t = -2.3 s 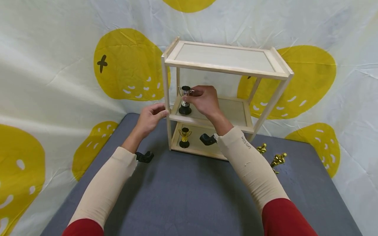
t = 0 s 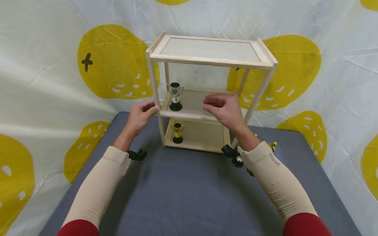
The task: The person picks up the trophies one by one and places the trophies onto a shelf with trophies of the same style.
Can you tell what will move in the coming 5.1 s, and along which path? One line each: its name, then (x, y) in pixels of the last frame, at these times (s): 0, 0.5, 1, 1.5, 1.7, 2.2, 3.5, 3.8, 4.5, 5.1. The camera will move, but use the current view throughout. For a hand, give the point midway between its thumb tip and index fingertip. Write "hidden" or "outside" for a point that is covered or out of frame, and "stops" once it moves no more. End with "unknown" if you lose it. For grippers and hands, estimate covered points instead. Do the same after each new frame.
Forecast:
right hand: (207, 102) (211, 103) (220, 108) (233, 115) (242, 117) (261, 124) (281, 151) (275, 149) (273, 148) (279, 144)

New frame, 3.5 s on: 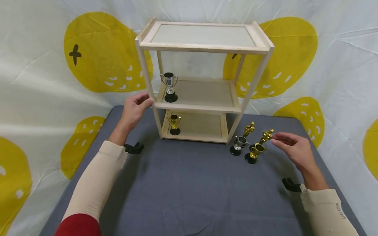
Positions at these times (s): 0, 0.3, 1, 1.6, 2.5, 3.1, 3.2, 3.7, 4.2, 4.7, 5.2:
gold figure statuette with black base: (263, 139) (263, 139) (262, 137) (266, 136) (270, 130) (270, 127) (269, 128) (267, 128) (257, 129) (249, 128) (242, 128)
right hand: (279, 139) (273, 138) (271, 136) (277, 133) (283, 127) (284, 123) (284, 122) (282, 123) (274, 124) (270, 124) (266, 121)

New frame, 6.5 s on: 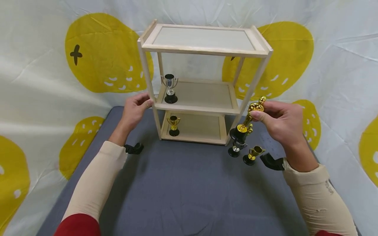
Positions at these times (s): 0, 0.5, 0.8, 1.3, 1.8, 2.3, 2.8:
gold figure statuette with black base: (249, 119) (245, 114) (242, 113) (237, 109) (231, 103) (225, 99) (218, 92)
right hand: (256, 112) (252, 108) (249, 107) (245, 103) (237, 95) (232, 90) (224, 82)

